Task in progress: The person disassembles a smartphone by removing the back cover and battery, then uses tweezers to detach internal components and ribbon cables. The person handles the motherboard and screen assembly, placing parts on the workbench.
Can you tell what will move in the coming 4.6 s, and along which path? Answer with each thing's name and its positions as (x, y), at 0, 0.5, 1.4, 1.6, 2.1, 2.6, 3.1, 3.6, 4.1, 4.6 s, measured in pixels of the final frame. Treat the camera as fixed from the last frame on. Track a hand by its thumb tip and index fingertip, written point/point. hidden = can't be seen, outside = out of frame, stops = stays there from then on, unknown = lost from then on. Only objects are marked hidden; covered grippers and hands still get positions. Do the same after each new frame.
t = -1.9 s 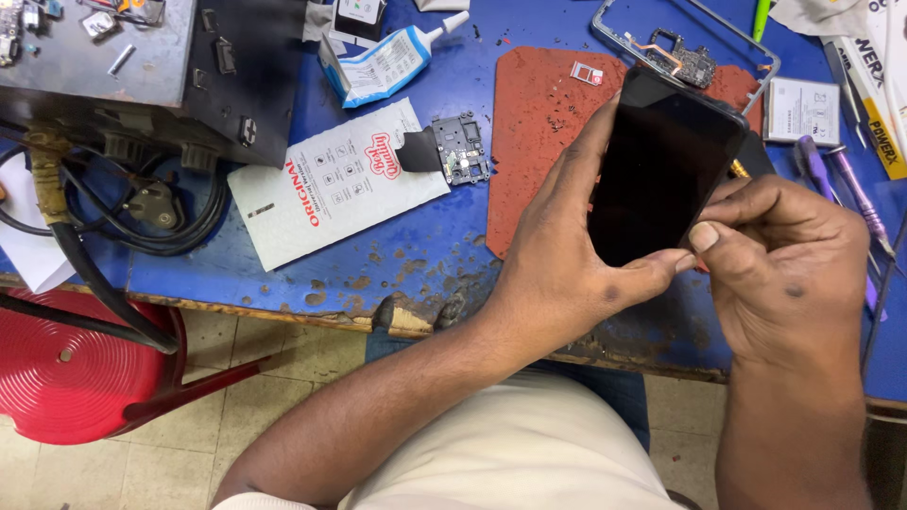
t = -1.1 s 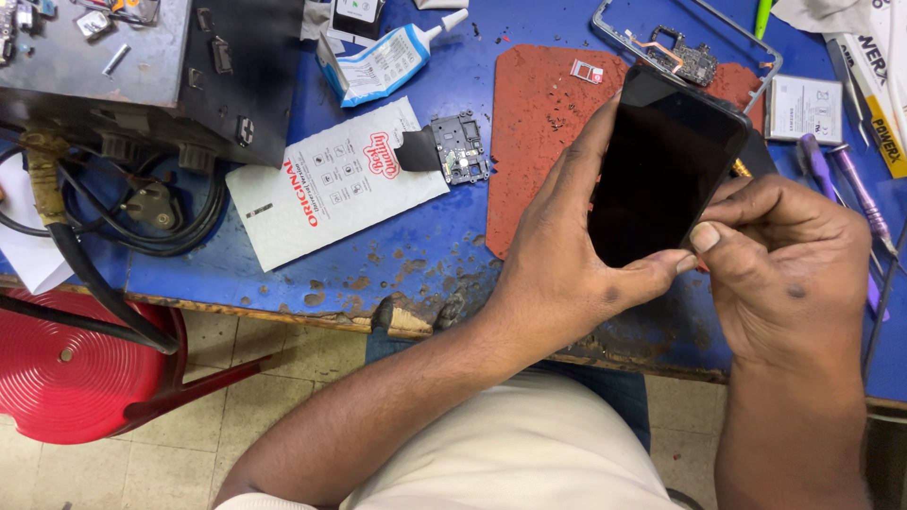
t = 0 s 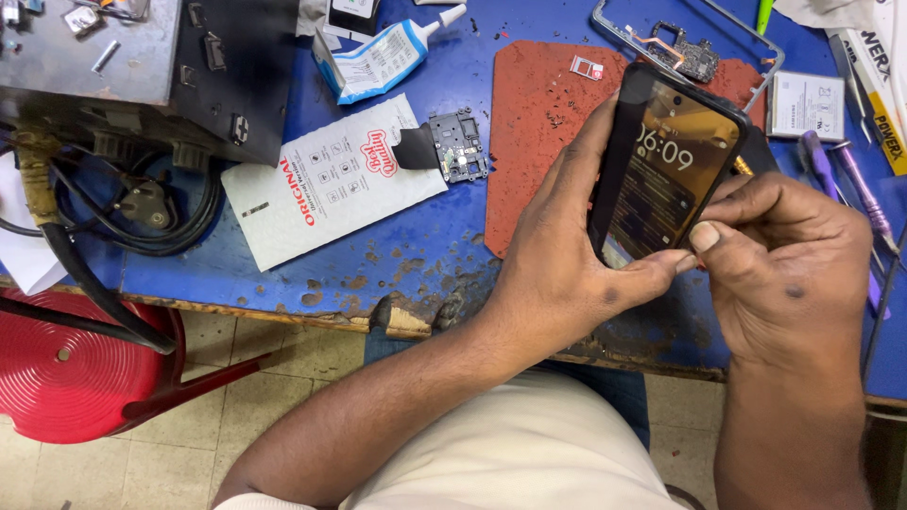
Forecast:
black smartphone with open back: (663, 164) (663, 164) (664, 166) (665, 167) (666, 167) (617, 160) (613, 161) (616, 161) (624, 160) (662, 161)
left hand: (684, 266)/(607, 104) (683, 267)/(606, 104) (684, 268)/(606, 105) (686, 270)/(608, 106) (685, 268)/(611, 107) (665, 219)/(571, 84) (666, 218)/(569, 88) (665, 220)/(566, 89) (655, 233)/(577, 86) (655, 247)/(619, 110)
right hand: (700, 230)/(712, 226) (700, 230)/(711, 226) (701, 228)/(714, 217) (701, 228)/(713, 223) (707, 231)/(716, 227) (608, 277)/(650, 216) (607, 252)/(640, 225) (605, 250)/(638, 230) (601, 278)/(634, 234) (728, 233)/(760, 169)

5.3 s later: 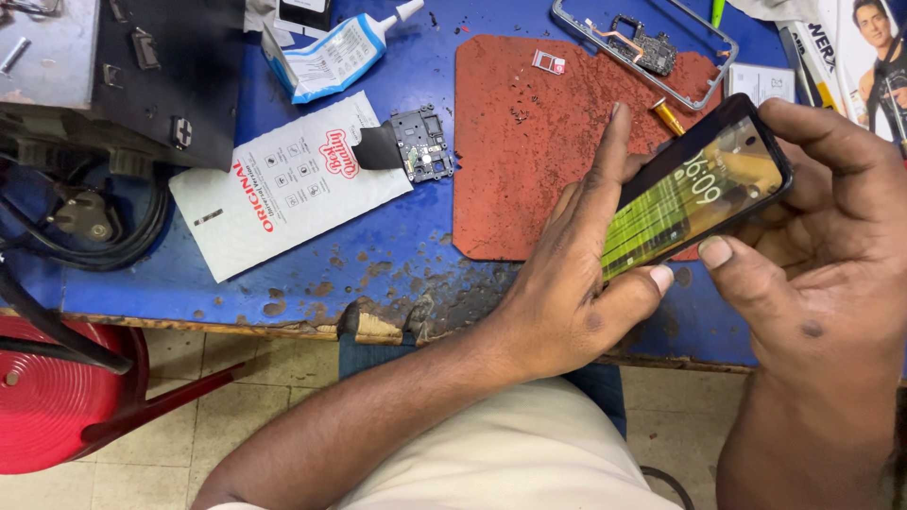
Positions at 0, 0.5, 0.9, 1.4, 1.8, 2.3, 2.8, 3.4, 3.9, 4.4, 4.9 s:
black smartphone with open back: (683, 191) (684, 198) (690, 203) (693, 208) (692, 207) (693, 206) (694, 207) (694, 210) (694, 214) (653, 176) (648, 171)
left hand: (657, 280)/(600, 124) (651, 285)/(599, 129) (651, 292)/(599, 137) (653, 297)/(605, 144) (651, 298)/(603, 143) (651, 295)/(608, 146) (652, 297)/(608, 148) (653, 300)/(609, 148) (658, 304)/(611, 145) (659, 265)/(590, 101) (651, 267)/(577, 111)
right hand: (708, 233)/(785, 127) (707, 238)/(790, 128) (703, 241)/(793, 148) (703, 243)/(792, 154) (703, 246)/(796, 153) (699, 242)/(790, 153) (699, 244)/(793, 157) (702, 244)/(794, 155) (714, 259)/(803, 151) (714, 261)/(716, 181) (697, 253)/(710, 174)

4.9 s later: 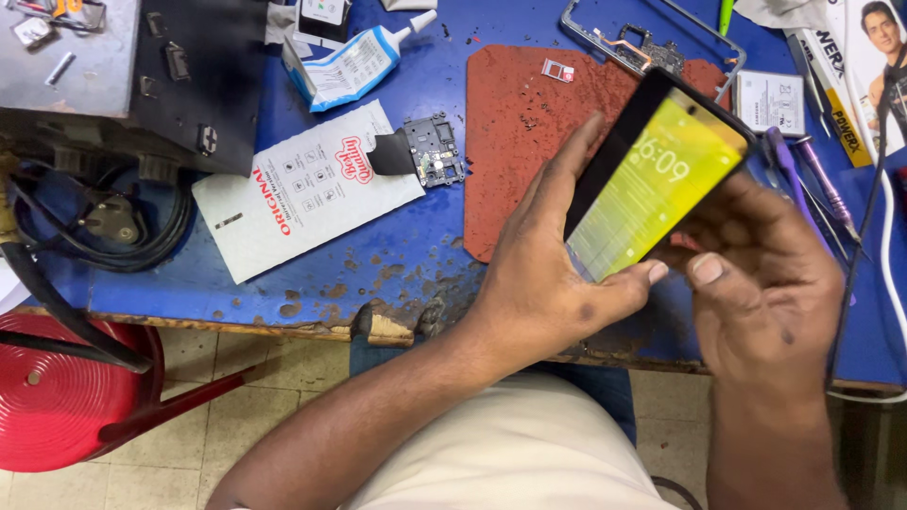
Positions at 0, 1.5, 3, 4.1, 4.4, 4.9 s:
black smartphone with open back: (653, 178) (667, 220) (664, 222) stops
left hand: (656, 272)/(583, 121) (643, 300)/(632, 177) (633, 302)/(600, 165) stops
right hand: (702, 259)/(715, 181) (688, 252)/(734, 151) (675, 251)/(728, 163) (677, 258)/(728, 166) stops

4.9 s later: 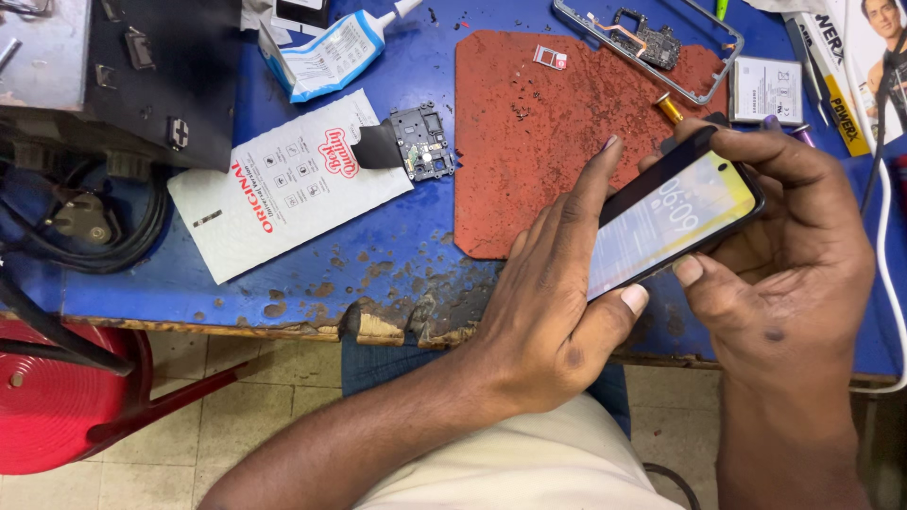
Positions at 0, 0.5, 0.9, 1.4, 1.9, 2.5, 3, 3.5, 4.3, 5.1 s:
black smartphone with open back: (662, 220) (663, 219) (659, 233) (658, 241) (661, 241) (661, 241) (661, 236) (660, 238) (654, 234) (567, 210)
left hand: (628, 303)/(589, 157) (629, 304)/(587, 153) (632, 331)/(587, 156) (605, 345)/(600, 194) (608, 346)/(608, 205) (609, 350)/(613, 215) (616, 346)/(655, 296) (611, 337)/(654, 304) (613, 340)/(593, 191) (492, 241)/(578, 208)
right hand: (676, 253)/(729, 156) (675, 253)/(730, 155) (688, 263)/(736, 162) (689, 272)/(737, 170) (694, 272)/(744, 169) (697, 277)/(743, 155) (695, 278)/(736, 160) (698, 279)/(734, 166) (683, 284)/(737, 139) (631, 196)/(624, 179)

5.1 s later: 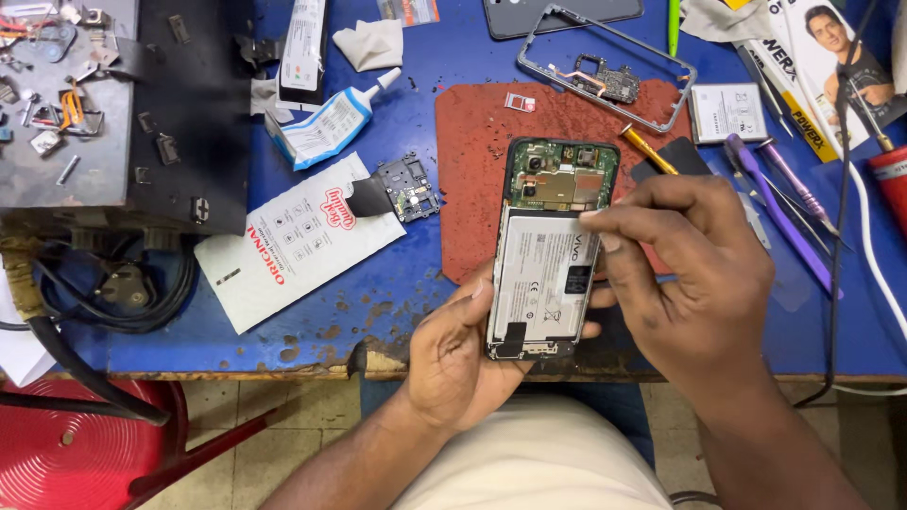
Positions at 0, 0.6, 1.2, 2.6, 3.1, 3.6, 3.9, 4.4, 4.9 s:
black smartphone with open back: (550, 248) (547, 224) (550, 231) (539, 271) (543, 275) (531, 275) (491, 246) stops
left hand: (483, 280)/(563, 244) (602, 337)/(502, 176) (603, 322)/(503, 175) (529, 290)/(566, 254) (515, 277)/(565, 263) (494, 274)/(563, 259) (468, 262)/(515, 215) (471, 253)/(524, 214) (506, 275)/(521, 214)
right hand: (607, 231)/(597, 217) (591, 282)/(590, 265) (591, 285)/(594, 283) (585, 245)/(582, 224) (597, 251)/(584, 234) (606, 256)/(618, 244) (545, 309)/(574, 289) (514, 349)/(523, 323) (525, 377)/(524, 370)

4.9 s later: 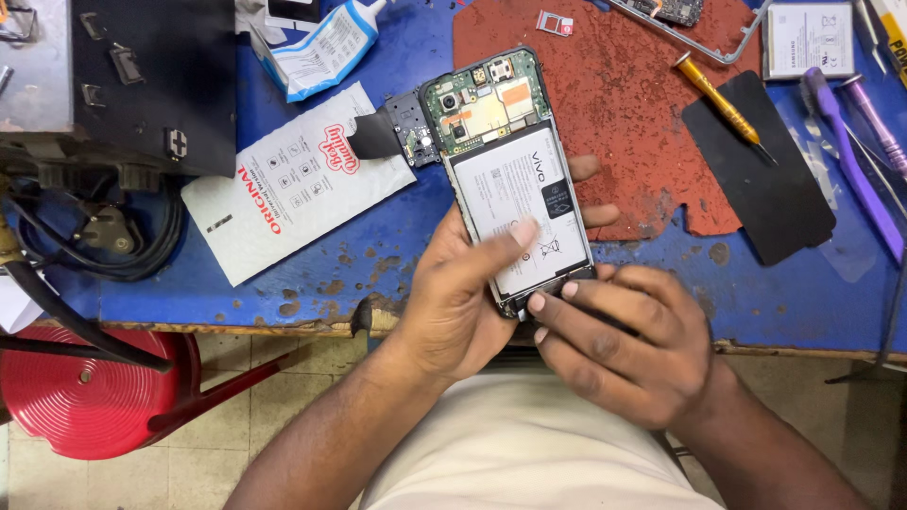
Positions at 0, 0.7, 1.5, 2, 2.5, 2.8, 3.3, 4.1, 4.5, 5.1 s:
black smartphone with open back: (509, 180) (511, 188) (502, 185) (504, 193) (510, 206) (510, 206) (488, 207) (491, 208) (489, 208) (493, 217)
left hand: (527, 225)/(549, 148) (558, 289)/(578, 182) (563, 296)/(561, 188) (554, 282)/(559, 197) (551, 243)/(566, 212) (550, 245)/(569, 214) (532, 235)/(508, 151) (540, 243)/(514, 166) (534, 240)/(508, 162) (542, 248)/(506, 163)
right hand: (544, 339)/(544, 332) (569, 239)/(611, 199) (563, 226)/(580, 213) (594, 218)/(598, 204) (579, 208)/(595, 203) (591, 199)/(605, 201) (568, 252)/(590, 216) (575, 228)/(599, 215) (581, 246)/(591, 215) (573, 228)/(601, 222)

